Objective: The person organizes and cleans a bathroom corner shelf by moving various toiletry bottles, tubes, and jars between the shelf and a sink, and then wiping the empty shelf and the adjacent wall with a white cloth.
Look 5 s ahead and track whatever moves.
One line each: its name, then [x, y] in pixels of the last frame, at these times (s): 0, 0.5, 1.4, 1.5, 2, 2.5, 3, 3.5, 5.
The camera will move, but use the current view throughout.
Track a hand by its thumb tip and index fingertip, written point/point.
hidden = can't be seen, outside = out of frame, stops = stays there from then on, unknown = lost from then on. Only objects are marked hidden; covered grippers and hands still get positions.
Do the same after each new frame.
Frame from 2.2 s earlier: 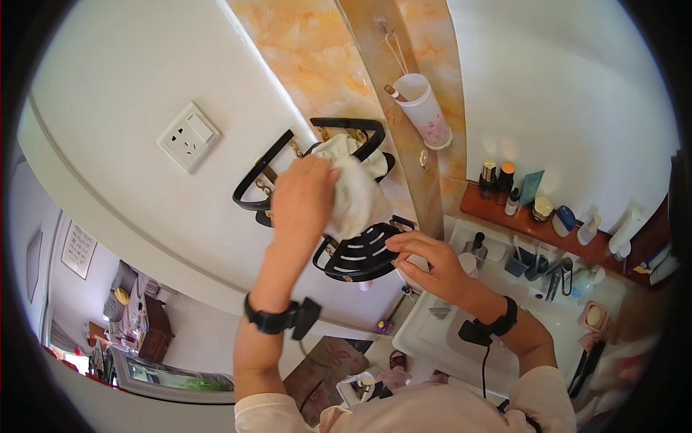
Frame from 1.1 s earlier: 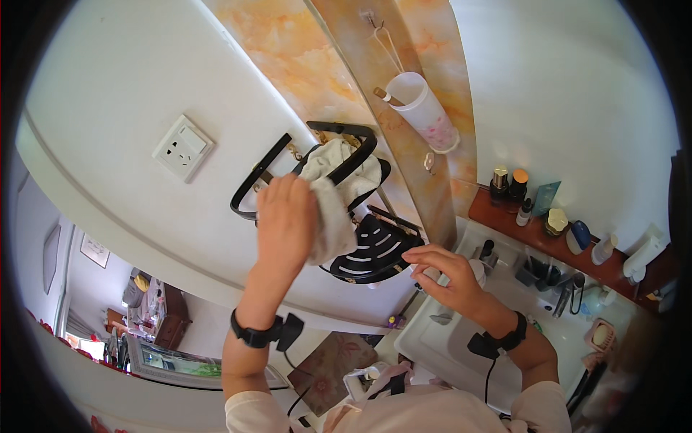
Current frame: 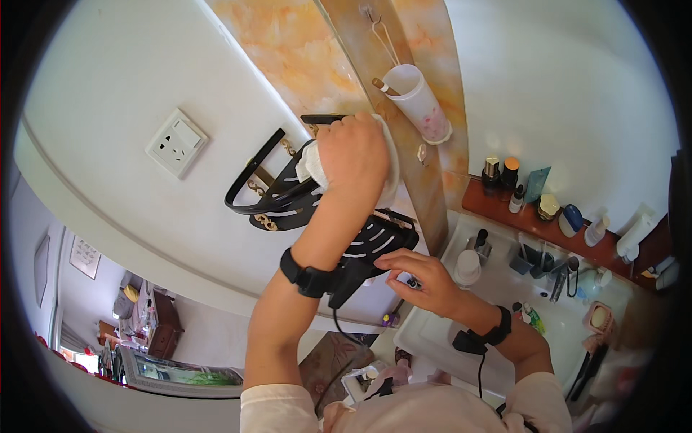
white cloth: [316, 162] [326, 197] [310, 206] [292, 208] [281, 211] [325, 221] [318, 240] [324, 335] [404, 252]
left hand: [375, 131]/[360, 134] [306, 197]/[293, 194] [297, 192]/[285, 195] [271, 195]/[264, 196] [272, 229]/[276, 216] [323, 285]/[322, 278] [333, 314]/[322, 277] [322, 324]/[326, 311] [402, 259]/[389, 228]
right hand: [394, 283]/[381, 267] [400, 282]/[387, 266] [376, 291]/[362, 274] [357, 295]/[343, 278] [335, 282]/[326, 264] [321, 244]/[323, 215] [321, 297]/[321, 286] [338, 331]/[338, 314] [416, 264]/[416, 249]

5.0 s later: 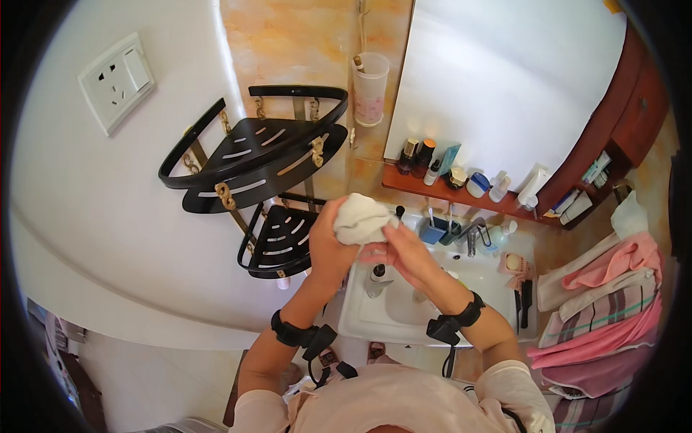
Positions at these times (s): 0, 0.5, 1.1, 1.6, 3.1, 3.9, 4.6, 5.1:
white cloth: [362, 220] [342, 162] [333, 161] [339, 176] [337, 179] [336, 184] [332, 184] [331, 189]
left hand: [362, 226]/[347, 197] [352, 223]/[329, 177] [358, 228]/[334, 175] [353, 232]/[344, 178] [323, 221]/[317, 204] [321, 208]/[317, 201] [319, 209]/[313, 202] [313, 211]/[309, 203]
right hand: [378, 227]/[367, 218] [361, 149]/[352, 129] [347, 155]/[330, 142] [333, 158]/[324, 143] [349, 145]/[338, 136] [330, 152]/[331, 138] [340, 144]/[332, 143] [341, 153]/[333, 136]

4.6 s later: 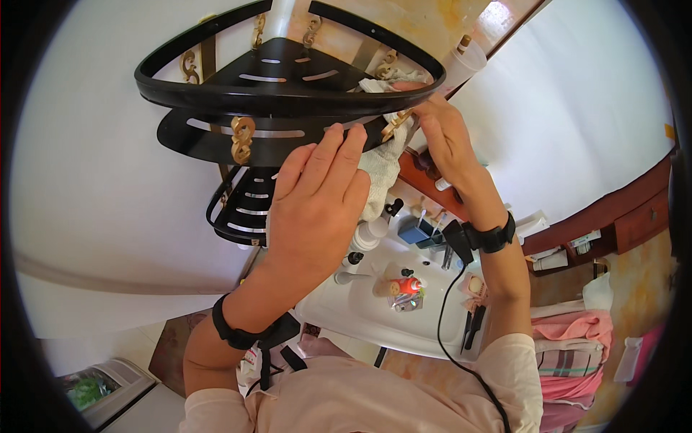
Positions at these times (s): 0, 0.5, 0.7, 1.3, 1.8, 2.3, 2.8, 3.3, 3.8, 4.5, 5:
white cloth: [382, 168] [374, 172] [382, 173] [387, 232] [479, 64] [367, 62] outside hidden hidden hidden outside
left hand: [352, 193]/[348, 182] [344, 194]/[343, 182] [345, 195]/[344, 182] [387, 234]/[412, 209] [326, 124]/[339, 79] [332, 130]/[342, 83] [328, 142]/[334, 92] [333, 152]/[344, 98] [329, 153]/[343, 96] [331, 152]/[350, 92] [335, 153]/[355, 93]
right hand: [417, 125]/[392, 115] [399, 133]/[393, 107] [409, 156]/[413, 138] [372, 255]/[364, 202] [495, 106]/[509, 55] [388, 58]/[362, 45] outside unknown

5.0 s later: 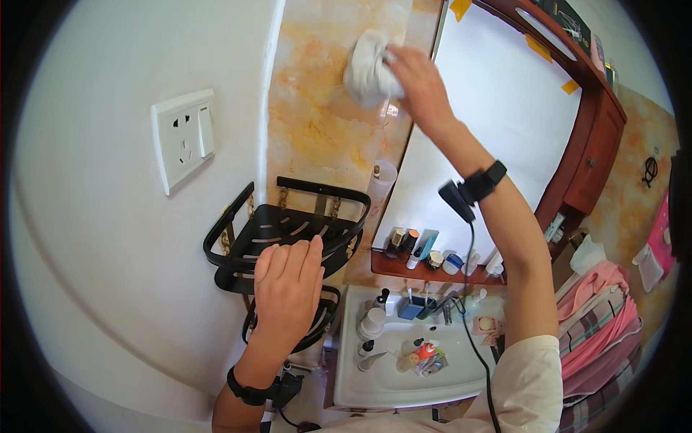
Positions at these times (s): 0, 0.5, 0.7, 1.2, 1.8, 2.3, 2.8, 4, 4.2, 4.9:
white cloth: [371, 69] [345, 46] [301, 103] outside [364, 4] outside outside outside [309, 122] [360, 60]
right hand: [392, 91]/[383, 73] [368, 70]/[349, 39] [329, 116]/[302, 104] outside [380, 26]/outside outside outside outside [325, 129]/[304, 118] [377, 78]/[362, 50]

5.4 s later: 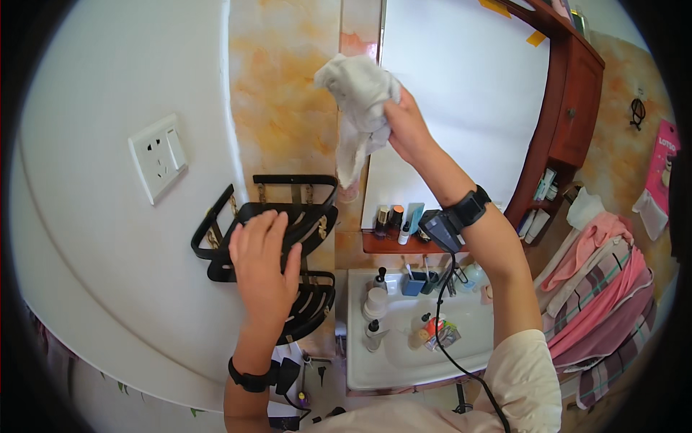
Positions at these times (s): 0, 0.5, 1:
white cloth: [360, 103] [420, 172] [423, 218]
left hand: [294, 248]/[283, 218] [382, 236]/[370, 205] [392, 250]/[389, 247]
right hand: [367, 105]/[357, 81] [435, 157]/[418, 146] [436, 201]/[419, 193]

